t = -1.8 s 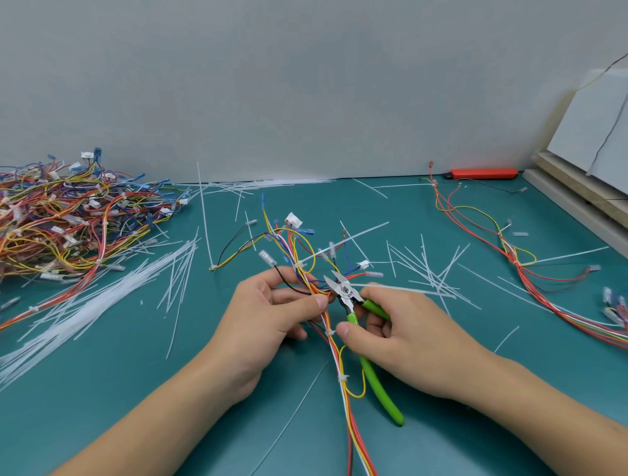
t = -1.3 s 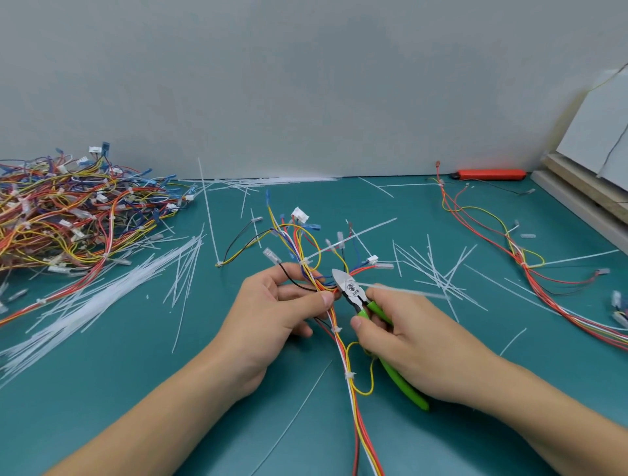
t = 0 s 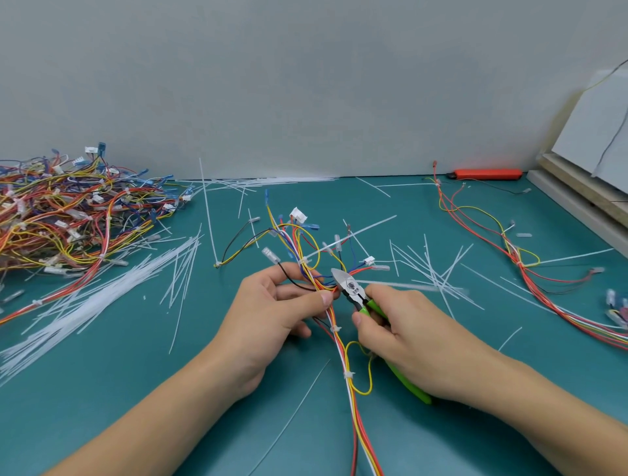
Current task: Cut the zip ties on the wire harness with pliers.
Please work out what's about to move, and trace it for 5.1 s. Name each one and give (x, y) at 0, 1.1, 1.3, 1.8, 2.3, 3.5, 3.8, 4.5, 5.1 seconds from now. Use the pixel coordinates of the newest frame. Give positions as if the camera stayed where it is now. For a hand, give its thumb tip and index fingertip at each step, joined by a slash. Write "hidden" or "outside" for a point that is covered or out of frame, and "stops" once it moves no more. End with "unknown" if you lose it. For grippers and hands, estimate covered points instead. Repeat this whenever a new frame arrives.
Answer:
green-handled cutting pliers: (374, 321) (368, 328) (374, 325) (375, 326) (374, 329) (376, 320) (373, 306) (376, 313) (377, 319)
left hand: (330, 298)/(318, 281) (331, 301)/(320, 283) (331, 299)/(320, 282) (335, 301)/(323, 285) (335, 302)/(323, 287) (331, 298)/(320, 281) (330, 295)/(318, 278) (332, 297)/(320, 285) (336, 301)/(328, 292)
right hand: (351, 314)/(378, 326) (346, 320)/(377, 329) (349, 313)/(380, 325) (354, 319)/(379, 325) (352, 317)/(380, 327) (352, 309)/(379, 327) (352, 310)/(376, 323) (353, 309)/(374, 308) (355, 335)/(365, 291)

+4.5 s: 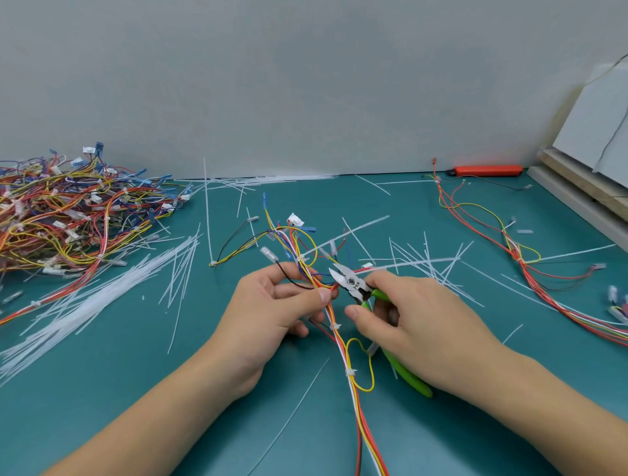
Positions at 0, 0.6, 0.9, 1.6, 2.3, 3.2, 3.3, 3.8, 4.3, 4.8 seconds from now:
green-handled cutting pliers: (375, 312) (376, 318) (379, 317) (366, 310) (367, 312) (364, 313) (364, 313) (379, 293) (448, 227) (397, 291)
multicolored wire harness: (329, 306) (329, 310) (330, 311) (321, 303) (322, 303) (319, 299) (319, 299) (320, 301) (321, 302) (335, 321)
left hand: (330, 296)/(319, 284) (335, 300)/(326, 291) (333, 301)/(323, 294) (324, 296)/(310, 281) (326, 295)/(316, 281) (321, 290)/(309, 277) (320, 291)/(308, 278) (322, 291)/(308, 277) (325, 294)/(315, 284) (339, 295)/(330, 306)
right hand: (352, 308)/(373, 306) (354, 334)/(364, 290) (359, 333)/(386, 318) (351, 325)/(363, 308) (349, 327)/(369, 318) (347, 325)/(366, 319) (348, 324)/(367, 320) (356, 293)/(376, 313) (429, 241)/(448, 228) (380, 265)/(372, 268)

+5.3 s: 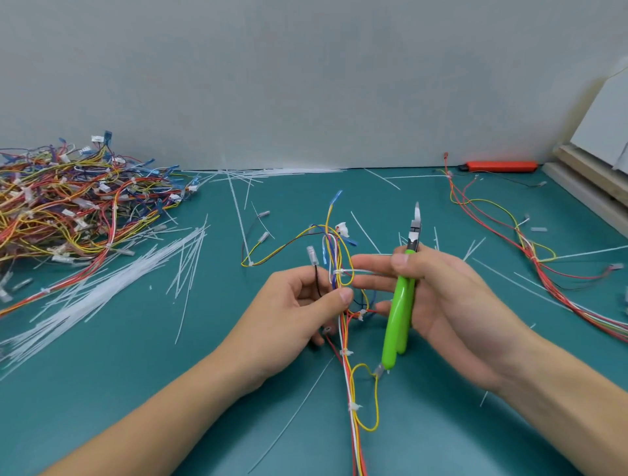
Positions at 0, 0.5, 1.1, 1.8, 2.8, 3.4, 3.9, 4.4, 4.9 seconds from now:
green-handled cutting pliers: (404, 289) (395, 292) (396, 299) (402, 292) (369, 291) (365, 294) (374, 285) (369, 283) (367, 285)
multicolored wire harness: (342, 318) (342, 318) (333, 313) (344, 321) (331, 297) (340, 307) (331, 316) stops
left hand: (348, 292)/(342, 301) (349, 291)/(358, 279) (343, 284)/(338, 263) (337, 270)/(331, 275) (304, 253)/(312, 258) (316, 261)/(330, 262) (320, 265)/(329, 279) stops
right hand: (391, 260)/(388, 266) (374, 272)/(372, 279) (377, 281)/(364, 281) (388, 265)/(370, 269) (365, 334)/(367, 284) (358, 331)/(348, 280) (384, 324)/(363, 263) (379, 322)/(360, 260) (370, 332)/(354, 267)

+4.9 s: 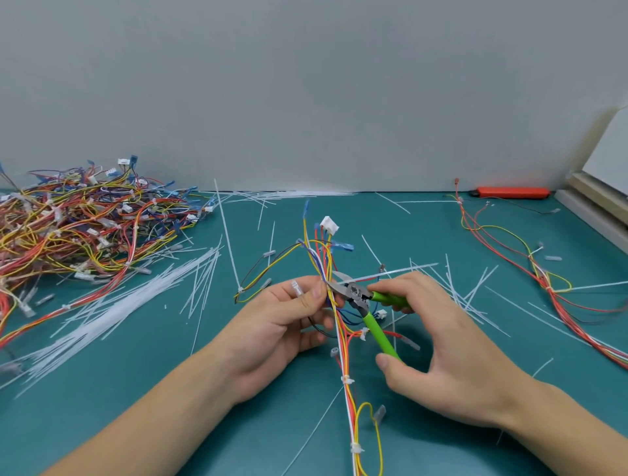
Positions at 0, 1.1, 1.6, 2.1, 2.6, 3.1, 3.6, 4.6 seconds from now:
multicolored wire harness: (341, 342) (338, 357) (338, 351) stops
left hand: (329, 292)/(337, 305) (333, 303)/(344, 313) (335, 301)/(344, 308) (335, 297)/(341, 307) (335, 300)/(345, 308) (337, 305)/(344, 307) (339, 307)/(348, 314) (339, 307)/(345, 313)
right hand: (382, 361)/(366, 295) (382, 353)/(360, 292) (381, 337)/(369, 288) (375, 328)/(364, 296) (370, 324)/(367, 312) (370, 330)/(363, 300) (366, 329)/(375, 325) (370, 334)/(365, 315)

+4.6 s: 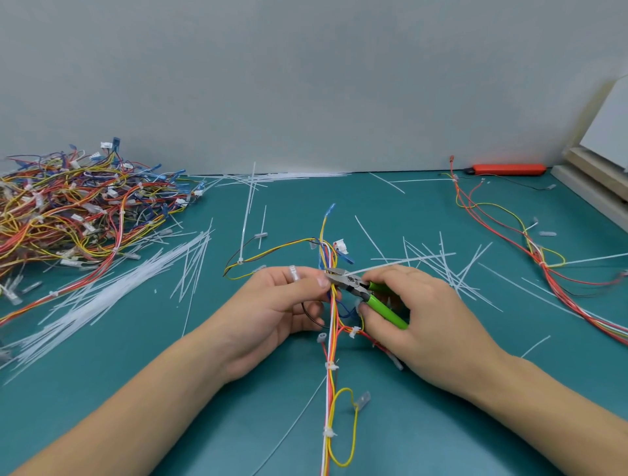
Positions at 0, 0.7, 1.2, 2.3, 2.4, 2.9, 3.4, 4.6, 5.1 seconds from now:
left hand: (329, 286)/(337, 292) (330, 288)/(341, 290) (329, 288)/(339, 292) (332, 293)/(341, 294) (332, 294)/(341, 294) (340, 298)/(338, 299) (333, 295)/(342, 296) (339, 301)/(340, 298) (335, 296)/(339, 296)
right hand: (362, 312)/(356, 293) (363, 311)/(353, 281) (361, 309)/(355, 287) (360, 313)/(355, 287) (359, 311)/(354, 288) (363, 309)/(371, 310) (366, 314)/(365, 291) (367, 313)/(360, 293) (368, 310)/(382, 314)

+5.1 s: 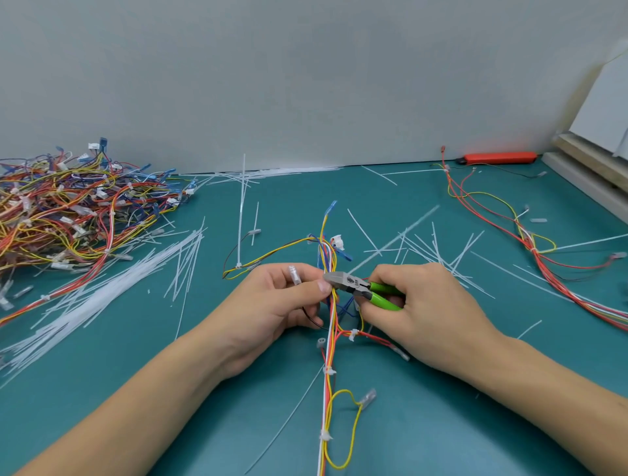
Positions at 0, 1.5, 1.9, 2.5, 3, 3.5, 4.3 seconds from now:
right hand: (361, 302)/(376, 305) (365, 303)/(359, 292) (366, 302)/(358, 287) (364, 304)/(355, 287) (366, 300)/(354, 283) (365, 304)/(381, 301) (363, 302)/(358, 291)

